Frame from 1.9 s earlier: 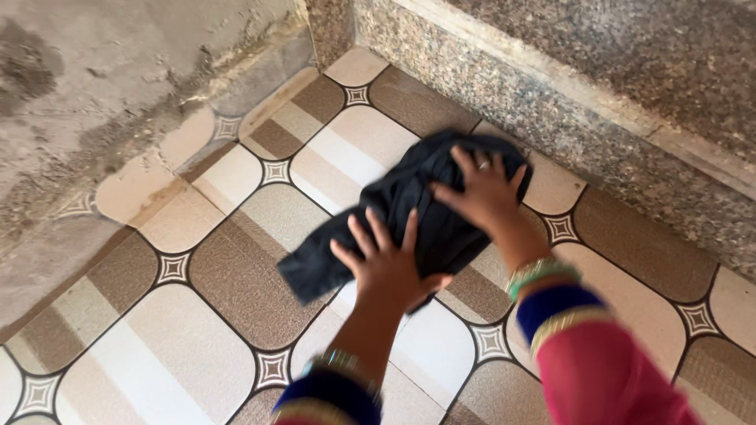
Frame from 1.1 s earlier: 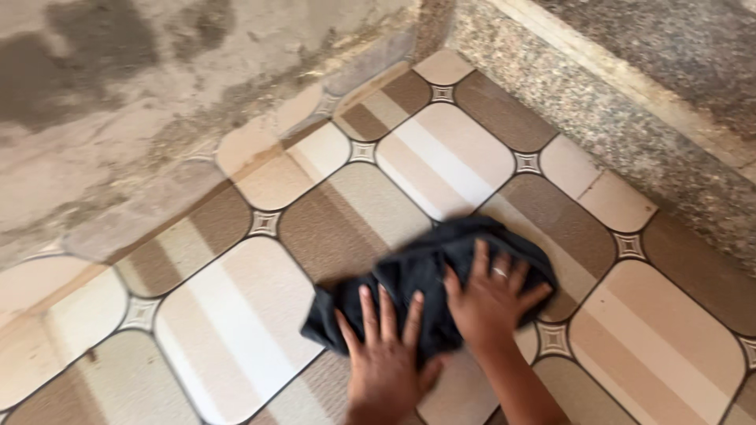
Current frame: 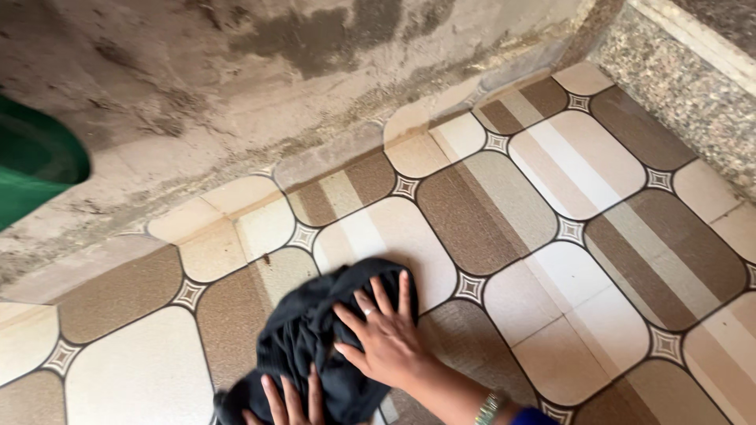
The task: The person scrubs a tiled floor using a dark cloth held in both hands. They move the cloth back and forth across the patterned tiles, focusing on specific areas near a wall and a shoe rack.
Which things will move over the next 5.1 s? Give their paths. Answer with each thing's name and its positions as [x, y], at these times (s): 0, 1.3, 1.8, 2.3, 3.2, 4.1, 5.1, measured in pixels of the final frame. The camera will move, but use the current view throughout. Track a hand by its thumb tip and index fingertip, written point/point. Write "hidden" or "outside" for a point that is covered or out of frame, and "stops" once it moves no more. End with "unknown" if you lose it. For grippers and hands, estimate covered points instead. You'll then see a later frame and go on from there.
black cleaning cloth: [317, 342] [262, 345] [222, 325] outside outside outside outside
left hand: [360, 393]/[313, 355] [299, 414]/[245, 365] [254, 390]/[223, 340] outside outside outside outside
right hand: [336, 348]/[338, 304] [282, 353]/[283, 311] [246, 327]/[241, 281] outside/[148, 397] outside outside outside

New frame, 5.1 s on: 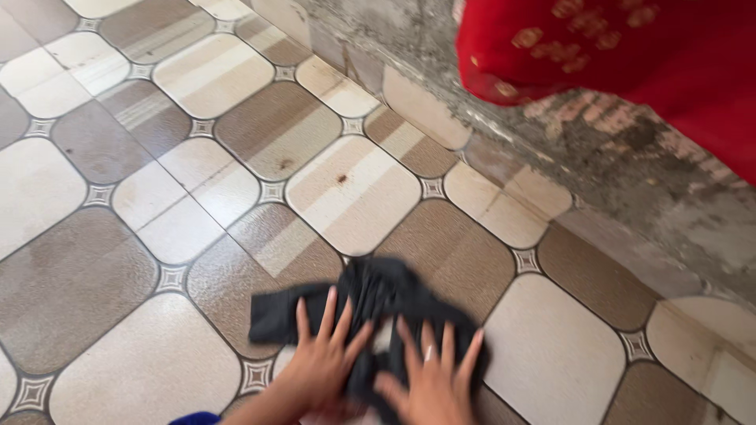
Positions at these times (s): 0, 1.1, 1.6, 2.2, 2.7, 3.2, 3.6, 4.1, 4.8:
black cleaning cloth: [372, 325] outside outside outside outside outside outside outside outside
left hand: [360, 409]/[366, 324] outside outside outside outside outside outside outside outside
right hand: [378, 380]/[405, 320] outside outside outside outside outside outside outside outside

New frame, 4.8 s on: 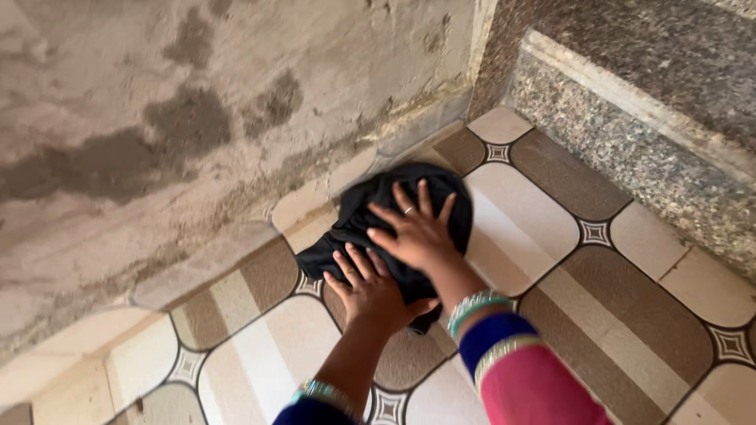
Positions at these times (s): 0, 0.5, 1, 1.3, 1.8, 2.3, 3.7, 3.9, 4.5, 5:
black cleaning cloth: [384, 230] [450, 225] [419, 369] [395, 282] [550, 269] [460, 390] outside [558, 369] outside outside
left hand: [435, 312]/[367, 250] [453, 279]/[399, 226] [432, 409]/[395, 372] [436, 354]/[378, 314] [554, 348]/[505, 282] outside/[415, 403] outside/[442, 413] [500, 416]/[491, 353] outside/[649, 403] outside
right hand: [373, 235]/[378, 205] [469, 213]/[489, 188] [400, 392]/[417, 342] [381, 287]/[382, 252] [558, 254]/[580, 226] [453, 386]/[478, 347] outside [588, 365]/[628, 328] outside outside

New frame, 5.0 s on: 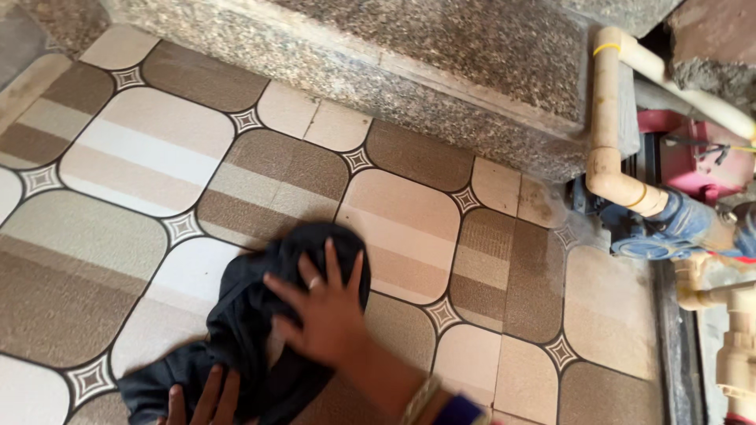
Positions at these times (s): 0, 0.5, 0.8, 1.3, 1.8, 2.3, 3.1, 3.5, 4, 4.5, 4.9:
black cleaning cloth: [260, 331] [415, 232] [449, 283] [259, 296] [324, 345] [357, 394] [443, 322] [366, 367] [174, 369] [246, 383] [59, 343]
left hand: [257, 385]/[240, 348] [380, 265]/[399, 231] [405, 326]/[421, 295] [216, 381]/[223, 319] outside/[313, 371] outside/[323, 408] [408, 376]/[411, 328] [311, 420]/[324, 367] outside/[132, 416] outside/[219, 415] [72, 417]/[27, 377]
right hand: [278, 316]/[273, 271] [440, 210]/[459, 183] [470, 278]/[497, 255] [271, 289]/[290, 249] [342, 346]/[342, 304] [354, 420]/[373, 371] [472, 323]/[488, 292] [383, 367]/[406, 330] [202, 369]/[200, 323] [230, 414]/[234, 361] [35, 381]/[41, 310]

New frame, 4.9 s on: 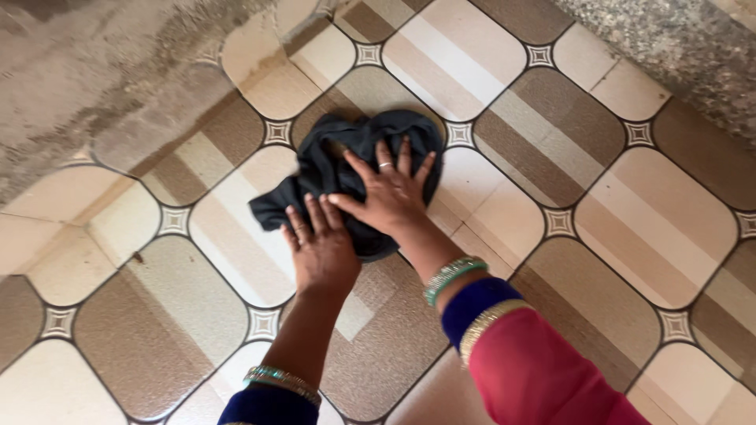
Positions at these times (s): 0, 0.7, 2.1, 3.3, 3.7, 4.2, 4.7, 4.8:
black cleaning cloth: [351, 183] [425, 314] [265, 242] [338, 308] [304, 206] [344, 327] [271, 288] [224, 277]
left hand: [339, 240]/[323, 197] [428, 343]/[421, 299] [279, 279]/[258, 230] [339, 341]/[326, 293] [326, 261]/[288, 197] [337, 354]/[322, 324] [308, 339]/[273, 273] [265, 327]/[224, 263]
right hand: [334, 202]/[347, 153] [418, 340]/[445, 288] [283, 268]/[252, 210] [337, 334]/[326, 276] [300, 224]/[286, 176] [346, 359]/[339, 307] [298, 334]/[284, 269] [253, 312]/[235, 254]

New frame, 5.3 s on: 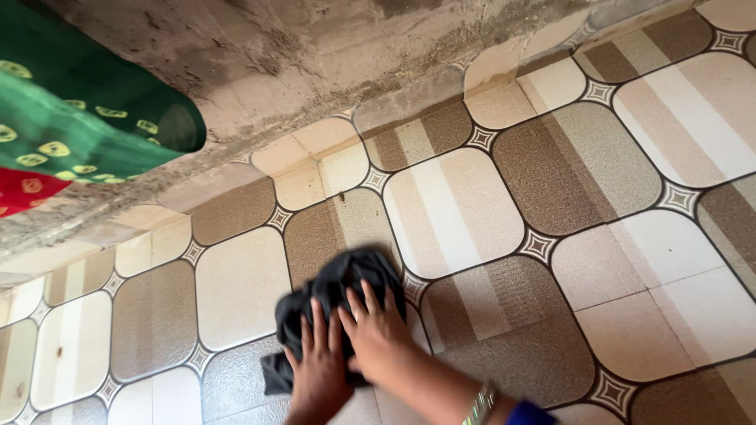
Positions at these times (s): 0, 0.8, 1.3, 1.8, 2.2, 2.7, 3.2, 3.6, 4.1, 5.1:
black cleaning cloth: [337, 316] [374, 321] [360, 270] [311, 284] [327, 341] [239, 270] [252, 335] [203, 270] [182, 375] outside
left hand: [354, 367]/[333, 309] [364, 341]/[380, 303] [342, 305]/[350, 257] [303, 312]/[294, 269] [307, 374]/[304, 327] [247, 290]/[229, 257] [240, 361]/[226, 327] [201, 282]/[190, 253] [175, 403]/[156, 369] outside
right hand: [351, 368]/[342, 308] [435, 397]/[394, 313] [390, 329]/[375, 259] [337, 320]/[315, 266] [341, 379]/[331, 338] [261, 300]/[240, 260] [286, 367]/[257, 329] [223, 299]/[201, 259] [202, 415]/[174, 372] outside

